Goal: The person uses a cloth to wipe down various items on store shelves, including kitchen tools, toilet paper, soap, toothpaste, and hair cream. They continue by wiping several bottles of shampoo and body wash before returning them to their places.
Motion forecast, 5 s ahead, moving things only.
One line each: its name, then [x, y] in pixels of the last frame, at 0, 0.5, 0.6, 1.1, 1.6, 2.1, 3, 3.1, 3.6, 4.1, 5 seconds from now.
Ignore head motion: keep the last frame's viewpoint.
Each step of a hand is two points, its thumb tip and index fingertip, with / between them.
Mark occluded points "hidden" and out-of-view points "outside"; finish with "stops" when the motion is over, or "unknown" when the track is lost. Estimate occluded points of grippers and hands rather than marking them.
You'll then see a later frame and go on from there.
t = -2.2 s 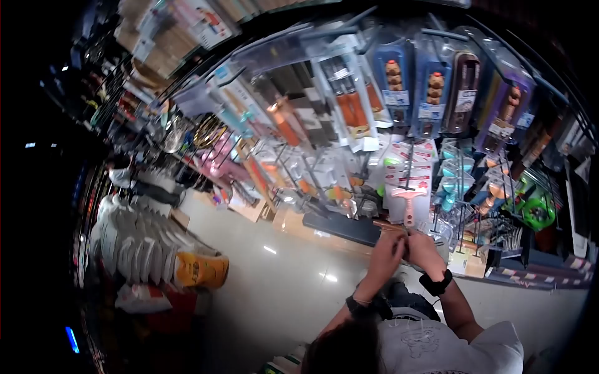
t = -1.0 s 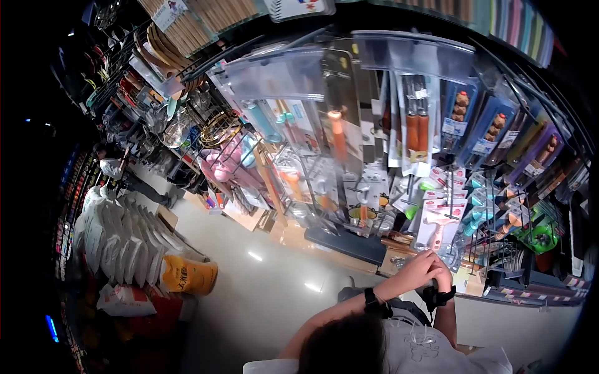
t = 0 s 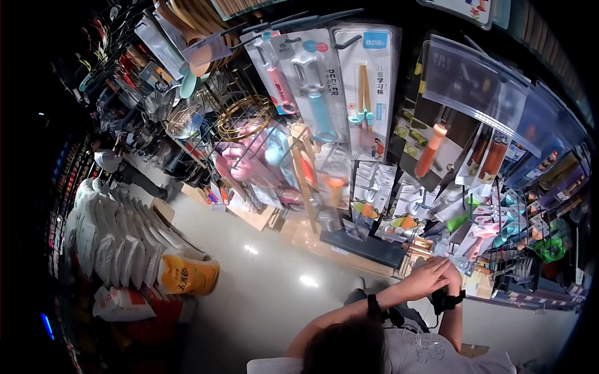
grey cleaning cloth: hidden hidden hidden hidden [492, 286] [486, 255] [454, 281] [468, 272] [464, 271] [477, 256] [464, 265]
left hand: [445, 280]/[449, 260] [465, 285]/[467, 269] [468, 284]/[470, 271] [482, 282]/[481, 278] [472, 254]/[462, 232] [463, 242]/[458, 242] [463, 245]/[458, 245] [462, 244]/[458, 244] stops
right hand: [428, 271]/[429, 265] [446, 280]/[448, 274] [450, 280]/[452, 274] [458, 288]/[460, 274] [492, 284]/[500, 269] [485, 260]/[496, 245] [453, 280]/[460, 262] [468, 272]/[478, 254] [466, 271]/[476, 256] [476, 260]/[489, 247] [463, 268]/[477, 249]

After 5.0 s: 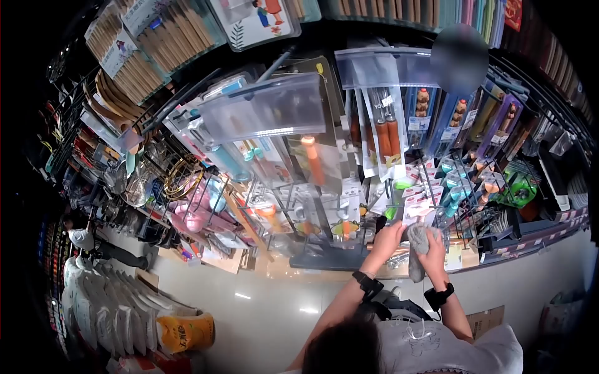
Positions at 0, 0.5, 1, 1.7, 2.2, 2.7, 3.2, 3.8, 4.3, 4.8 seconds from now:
grey cleaning cloth: [417, 247] [418, 234] [415, 230] [453, 262] [501, 322] [515, 336] [543, 333] [557, 278] [537, 279] [534, 276]
left hand: [404, 225]/[401, 227] [399, 228]/[396, 231] [405, 230]/[403, 232] [466, 277]/[466, 267] [510, 343]/[511, 339] [523, 352]/[524, 350] unknown
right hand: [418, 250]/[425, 228] [420, 236]/[433, 220] [422, 234]/[430, 215] [444, 268]/[444, 267] [501, 326]/[499, 329] [515, 340]/[514, 340] [540, 334]/[544, 333] [556, 281]/[556, 276] [542, 288]/[543, 280] [534, 280]/[534, 269]

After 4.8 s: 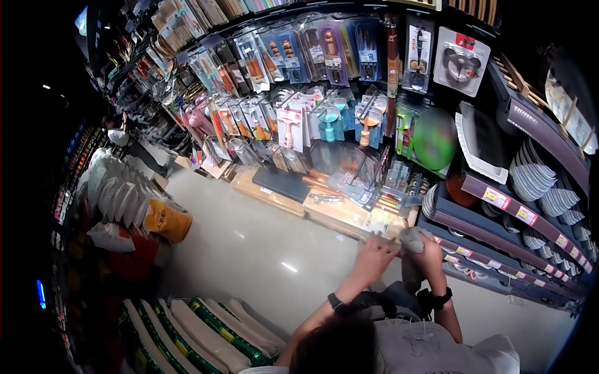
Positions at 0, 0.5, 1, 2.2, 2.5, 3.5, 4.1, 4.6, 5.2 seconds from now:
grey cleaning cloth: [411, 245] [383, 180] [379, 140] [369, 123] [359, 145] [350, 147] [343, 163] [369, 159] [369, 150]
left hand: [393, 255]/[393, 239] [273, 229]/[274, 224] [325, 147]/[322, 144] [356, 136]/[354, 138] [353, 131]/[350, 135] [349, 133]/[349, 134] [350, 135]/[349, 136] [351, 131]/[351, 133] [353, 138]/[354, 140]
right hand: [408, 249]/[413, 234] [382, 187]/[389, 169] [377, 132]/[383, 127] [365, 126]/[378, 115] [355, 147]/[370, 138] [348, 152]/[356, 140] [345, 162]/[352, 150] [368, 156]/[381, 151] [368, 155]/[377, 144]

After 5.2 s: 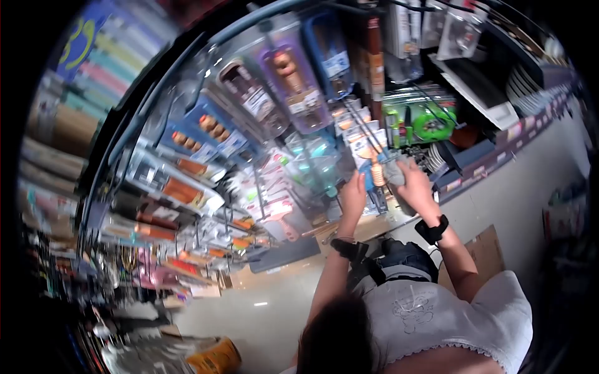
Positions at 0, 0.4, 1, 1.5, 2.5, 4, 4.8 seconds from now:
grey cleaning cloth: [396, 176] [428, 221] [488, 221] [555, 248] hidden hidden hidden
left hand: [363, 174]/[361, 175] [356, 179]/[357, 173] [458, 250]/[462, 223] [519, 220]/[520, 217] [579, 190]/[580, 189] unknown
right hand: [400, 183]/[398, 164] [425, 226]/[433, 208] [485, 229]/[493, 212] [560, 243]/[559, 243] unknown

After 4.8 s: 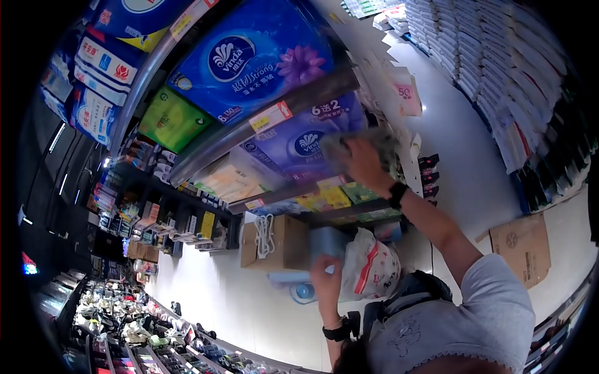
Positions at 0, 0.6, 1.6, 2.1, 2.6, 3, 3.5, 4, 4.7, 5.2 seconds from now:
grey cleaning cloth: [354, 150] [340, 127] [296, 175] [303, 169] [337, 130] [354, 165] [349, 173] [377, 261] [456, 349] [343, 356]
left hand: [336, 260]/[333, 260] [361, 183]/[344, 167] [334, 202]/[323, 192] [331, 192]/[323, 182] [327, 162]/[321, 144] [344, 200]/[342, 183] [347, 211]/[343, 192] [368, 283]/[366, 271] [341, 335]/[344, 329] [347, 364]/[338, 346]
right hand: [346, 164]/[333, 149] [344, 141]/[340, 117] [303, 185]/[294, 168] [310, 182]/[302, 165] [336, 136]/[353, 114] [358, 171]/[368, 149] [352, 173]/[359, 155] [371, 252]/[382, 238] [455, 347]/[467, 339] [340, 361]/[340, 344]

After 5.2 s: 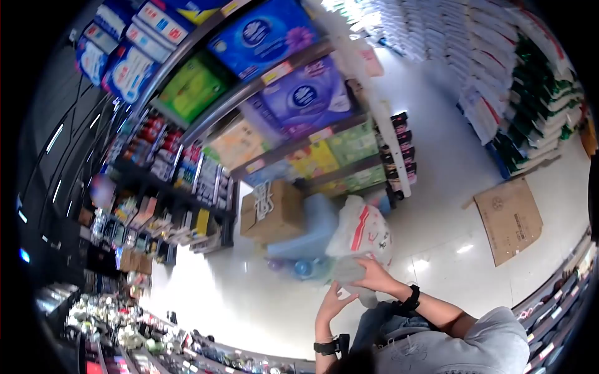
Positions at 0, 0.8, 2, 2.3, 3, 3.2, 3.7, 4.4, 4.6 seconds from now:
grey cleaning cloth: [351, 277] [241, 341] [176, 311] [158, 282] [152, 236] [149, 236] [136, 242] [129, 236] [130, 235]
left hand: [357, 294]/[344, 278] [247, 343]/[239, 340] [174, 309]/[176, 312] [157, 281]/[158, 279] [149, 259]/[150, 258] [147, 268]/[148, 268] [136, 257]/[137, 258] [132, 231]/[130, 227] [133, 229]/[132, 222]
right hand: [349, 283]/[346, 263] [234, 340]/[227, 320] [169, 293]/[169, 294] [158, 276]/[162, 276] [149, 230]/[153, 228] [145, 231]/[149, 228] [133, 239]/[136, 237] [129, 237]/[129, 232] [130, 238]/[130, 232]

